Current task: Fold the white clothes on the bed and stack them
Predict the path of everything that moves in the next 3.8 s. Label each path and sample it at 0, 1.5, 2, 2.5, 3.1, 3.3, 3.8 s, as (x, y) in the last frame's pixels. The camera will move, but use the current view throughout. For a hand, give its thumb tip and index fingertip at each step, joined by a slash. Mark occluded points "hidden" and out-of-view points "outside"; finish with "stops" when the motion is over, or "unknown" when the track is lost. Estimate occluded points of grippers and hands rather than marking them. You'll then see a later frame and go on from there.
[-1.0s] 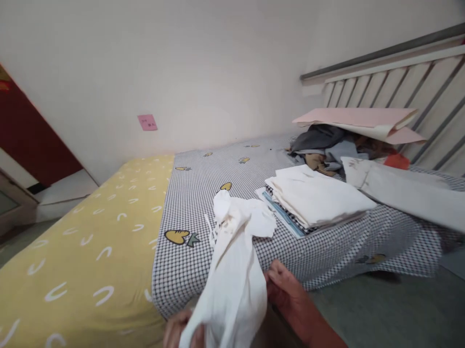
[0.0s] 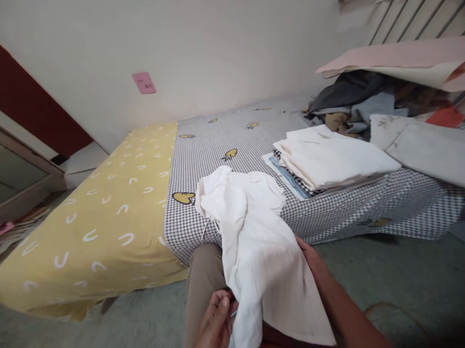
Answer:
white short-sleeved shirt: (254, 246) (220, 220) (210, 168) (220, 190) stops
right hand: (289, 230)/(282, 238) (266, 126)/(249, 141) (247, 160)/(246, 161) (253, 200)/(257, 191) (278, 220)/(276, 202) (263, 190)/(258, 186) (234, 199)/(232, 189)

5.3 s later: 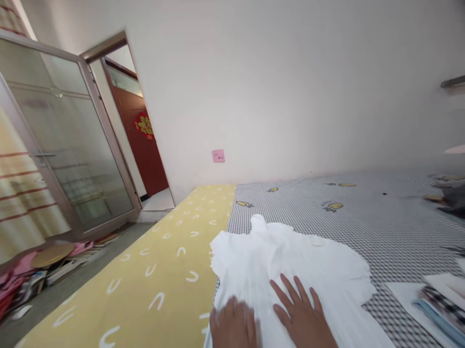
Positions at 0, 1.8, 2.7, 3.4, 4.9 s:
white short-sleeved shirt: (280, 280) (280, 280) (280, 280) (280, 280) (290, 308)

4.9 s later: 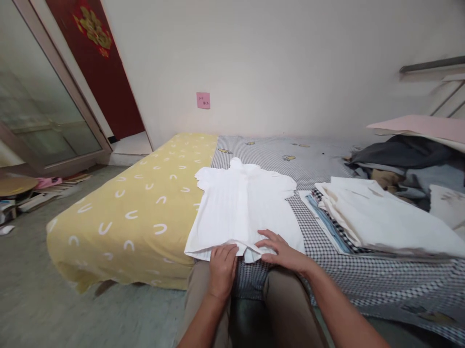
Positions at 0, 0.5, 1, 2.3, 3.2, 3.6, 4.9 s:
left hand: (232, 254)/(239, 248) (237, 254)/(245, 246) (244, 257)/(251, 248) (238, 253)/(248, 250) (233, 260)/(239, 256) (219, 235)/(224, 225) (213, 172)/(213, 173)
right hand: (258, 258)/(254, 249) (257, 238)/(254, 246) (278, 260)/(263, 243) (312, 251)/(321, 260) (286, 242)/(280, 237) (285, 224)/(281, 220) (229, 220)/(226, 208)

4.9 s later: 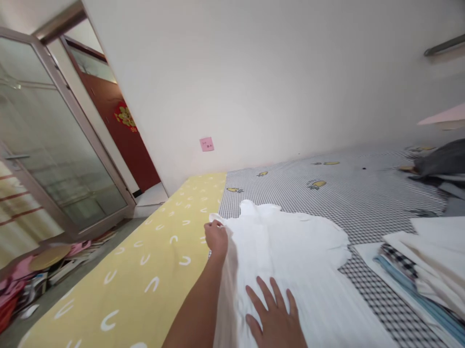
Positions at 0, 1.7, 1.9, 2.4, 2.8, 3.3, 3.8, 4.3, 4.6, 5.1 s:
white short-sleeved shirt: (280, 276) hidden (294, 302) (278, 282) (279, 274) (280, 277) (286, 293) (286, 293) (290, 304) (280, 281)
right hand: (251, 314)/(245, 288) (263, 316)/(252, 290) (261, 316)/(252, 289) (263, 239)/(262, 241) (254, 226)/(254, 229) (266, 230)/(264, 215) (269, 260)/(267, 242) outside outside/(399, 346) (321, 235)/(325, 236)

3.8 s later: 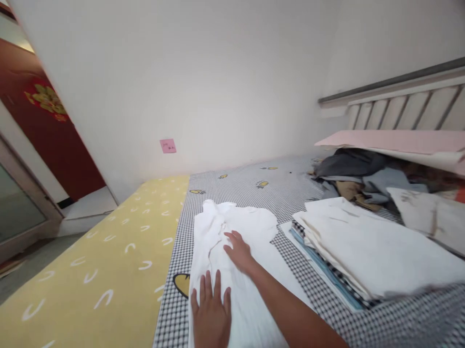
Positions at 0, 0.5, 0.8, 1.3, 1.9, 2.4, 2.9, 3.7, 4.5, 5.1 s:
white short-sleeved shirt: (238, 266) (238, 266) (241, 278) (235, 265) (225, 269) (235, 283) (228, 286) (228, 283) (228, 283) (226, 276)
left hand: (222, 290)/(217, 270) (225, 288)/(217, 269) (225, 288)/(217, 270) (220, 290)/(217, 272) (222, 290)/(218, 271) (225, 289)/(218, 272) (225, 289)/(218, 272) (207, 294)/(208, 277) outside/(213, 343) outside/(212, 336)
right hand: (226, 246)/(224, 233) (321, 317)/(317, 297) (300, 278)/(296, 277) (262, 221)/(265, 222) (218, 239)/(217, 224) (287, 307)/(300, 313) (245, 311)/(234, 309) (250, 289)/(245, 267) (275, 340)/(252, 321) (267, 346)/(249, 320)

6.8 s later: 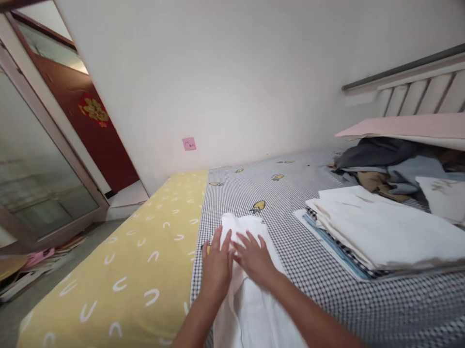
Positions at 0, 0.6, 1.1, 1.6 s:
white short-sleeved shirt: (247, 290) (247, 290) (258, 280) (259, 285)
left hand: (229, 247)/(232, 231) (246, 252)/(250, 244) (248, 256)/(250, 242) (249, 256)/(250, 244)
right hand: (236, 257)/(231, 243) (251, 289)/(243, 274) (246, 219)/(243, 208) (250, 241)/(247, 244)

